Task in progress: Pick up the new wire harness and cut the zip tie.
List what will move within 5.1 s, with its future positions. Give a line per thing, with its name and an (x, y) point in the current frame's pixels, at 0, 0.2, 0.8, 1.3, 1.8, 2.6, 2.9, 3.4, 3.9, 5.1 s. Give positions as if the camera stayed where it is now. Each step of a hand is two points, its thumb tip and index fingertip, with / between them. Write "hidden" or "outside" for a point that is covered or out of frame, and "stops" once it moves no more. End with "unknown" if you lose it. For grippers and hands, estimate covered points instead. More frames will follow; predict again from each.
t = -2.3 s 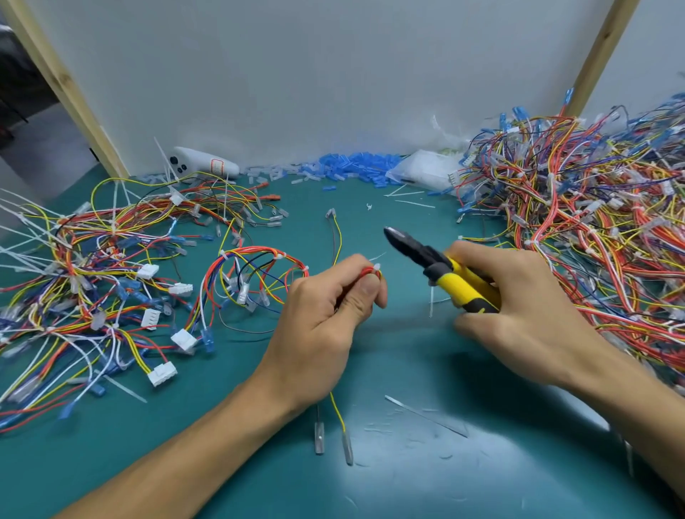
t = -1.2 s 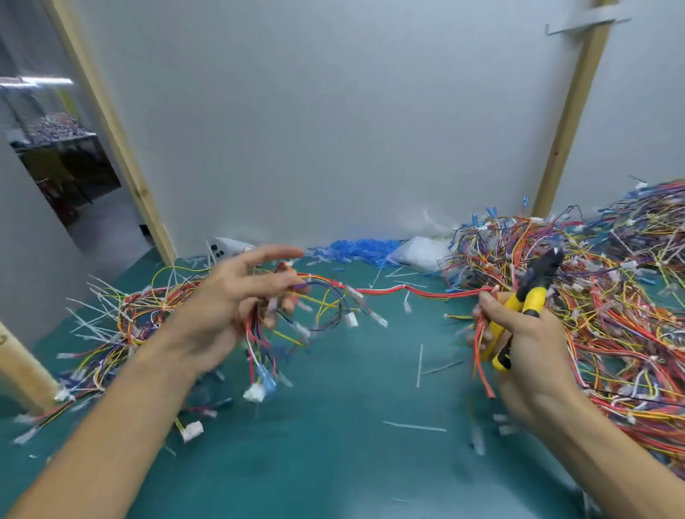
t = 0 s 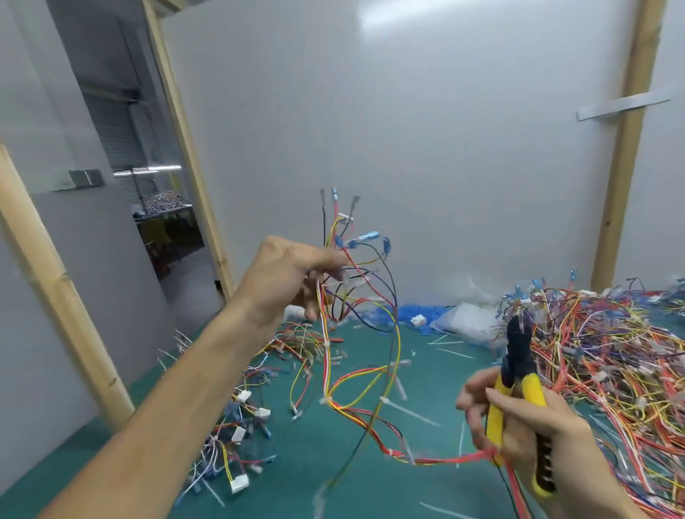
yellow and black wire cutters: (522, 380) (498, 393) (524, 389) (477, 423) (459, 451) (513, 390) (515, 401) (490, 415) (509, 402) (446, 423)
multicolored wire harness: (332, 400) (369, 439) (391, 470) (400, 382) (361, 361) (340, 422) (363, 466) (351, 499) (385, 515) outside
left hand: (347, 256)/(338, 276) (383, 288)/(378, 316) (395, 353)/(397, 364) (345, 310)/(359, 301) (289, 293)/(300, 281) (323, 295)/(335, 301) (341, 332)/(352, 325) (330, 378)/(336, 389) (445, 435)/(444, 434) (393, 397)/(401, 426)
right hand: (483, 404)/(468, 395) (470, 396)/(443, 408) (476, 392)/(485, 398) (448, 449)/(429, 434) (444, 503)/(427, 490) (473, 411)/(479, 401) (463, 414)/(487, 409) (443, 431)/(466, 435) (468, 422)/(475, 393) (424, 437)/(436, 412)

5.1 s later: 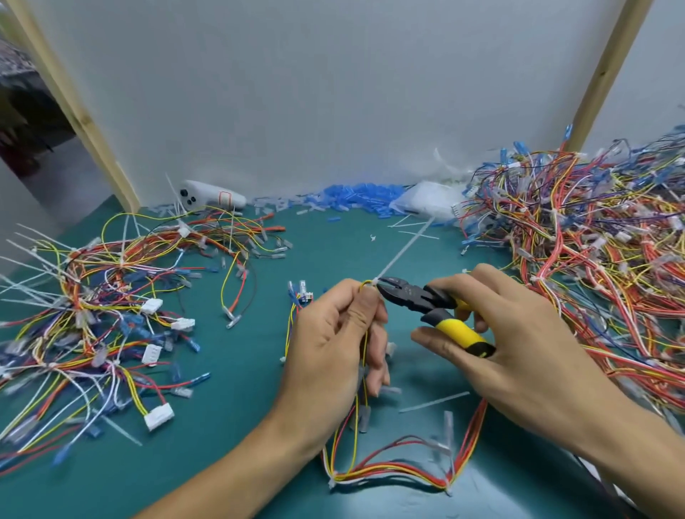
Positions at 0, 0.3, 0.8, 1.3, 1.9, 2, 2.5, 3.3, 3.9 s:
yellow and black wire cutters: (442, 312) (441, 313) (447, 312) (443, 318) (444, 320) (447, 318) (454, 316) (449, 328) (449, 329)
multicolored wire harness: (359, 473) (360, 476) (368, 476) (371, 478) (367, 477) (367, 476) (373, 494) (376, 494) (380, 504)
left hand: (372, 287)/(383, 323) (374, 291)/(383, 321) (383, 300)/(388, 333) (372, 299)/(382, 328) (391, 313)/(390, 346) (384, 306)/(390, 340) (389, 305)/(418, 335) (378, 302)/(420, 331) (392, 311)/(419, 348)
right hand: (417, 332)/(425, 300) (416, 331)/(427, 305) (422, 323)/(431, 303) (417, 332)/(425, 309) (416, 337)/(423, 319) (417, 336)/(427, 328) (449, 330)/(432, 314) (453, 339)/(431, 326) (462, 353)/(459, 345)

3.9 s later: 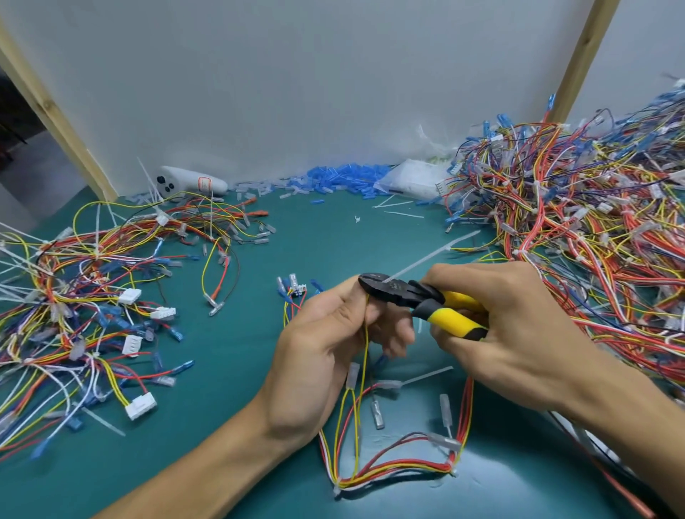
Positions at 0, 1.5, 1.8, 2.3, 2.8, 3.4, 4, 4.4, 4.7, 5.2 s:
multicolored wire harness: (360, 478) (356, 466) (351, 470) (352, 467) (352, 466) (352, 466) (349, 463) (347, 468) (342, 471) (347, 457)
left hand: (370, 289)/(397, 324) (370, 293)/(385, 314) (372, 293)/(388, 318) (370, 293)/(381, 327) (372, 293)/(388, 325) (371, 295)/(385, 328) (368, 289)/(375, 330) (370, 290)/(376, 332) (368, 289)/(368, 333) (371, 290)/(377, 320)
right hand: (444, 328)/(439, 321) (448, 341)/(443, 317) (449, 350)/(447, 327) (451, 345)/(446, 324) (450, 347)/(448, 323) (451, 348)/(446, 326) (449, 346)/(443, 325) (471, 377)/(445, 354) unknown

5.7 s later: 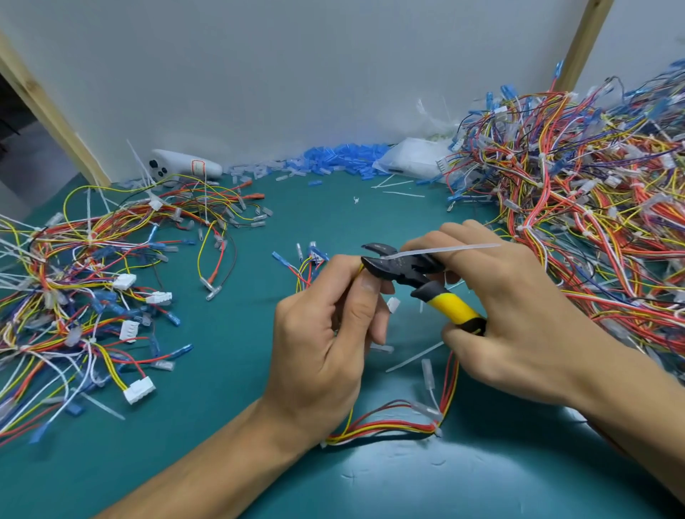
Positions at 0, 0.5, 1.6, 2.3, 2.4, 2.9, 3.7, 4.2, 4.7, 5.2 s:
left hand: (364, 268)/(385, 288) (371, 278)/(386, 301) (361, 281)/(382, 293) (362, 267)/(376, 312) (364, 271)/(388, 312) (367, 277)/(381, 309) (383, 282)/(390, 331) (386, 280)/(390, 327) (386, 278)/(381, 329) (384, 282)/(381, 333)
right hand: (460, 326)/(405, 276) (448, 318)/(448, 320) (426, 312)/(407, 293) (453, 314)/(463, 308) (453, 312)/(463, 304) (461, 314)/(448, 298) (461, 318)/(430, 286) (459, 319)/(460, 303) (443, 306)/(424, 275) (458, 310)/(446, 300)

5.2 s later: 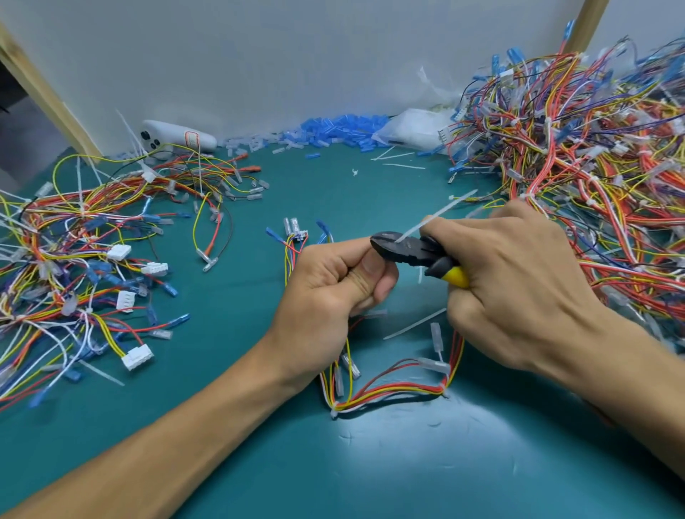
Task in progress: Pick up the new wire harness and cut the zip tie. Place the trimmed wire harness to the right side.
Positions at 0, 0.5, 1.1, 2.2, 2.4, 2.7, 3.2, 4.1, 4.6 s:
yellow and black wire cutters: (437, 261) (425, 262) (434, 267) (435, 260) (439, 261) (448, 234) (486, 203) (444, 355) (440, 280)
multicolored wire harness: (358, 400) (360, 397) (354, 395) (355, 395) (354, 397) (353, 399) (333, 381) (241, 325) (266, 101)
left hand: (382, 247)/(379, 298) (377, 243)/(380, 295) (382, 246)/(383, 297) (371, 238)/(367, 290) (371, 238)/(370, 289) (355, 231)/(364, 276) (316, 189)/(346, 169) (234, 181)/(205, 168) outside
right hand: (457, 275)/(445, 266) (444, 280)/(417, 250) (467, 296)/(446, 277) (460, 282)/(461, 268) (460, 283)/(461, 274) (464, 258)/(464, 251) (471, 269)/(472, 250) (422, 382)/(423, 342) (397, 314)/(390, 302)

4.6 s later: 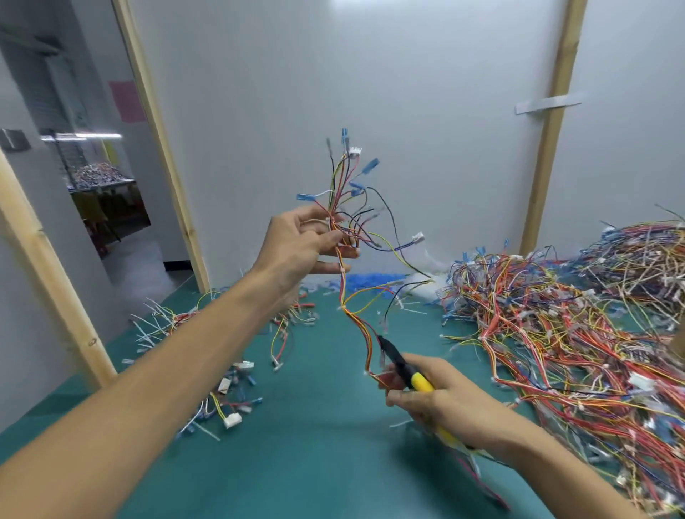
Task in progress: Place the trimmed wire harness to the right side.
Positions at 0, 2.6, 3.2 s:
yellow and black wire cutters: (414, 379) outside (413, 387)
multicolored wire harness: (347, 310) (511, 326) hidden
left hand: (338, 235)/(340, 224) (499, 275)/(504, 254) (394, 415)/(394, 431)
right hand: (391, 396)/(388, 390) (667, 398)/outside (400, 393)/(411, 371)

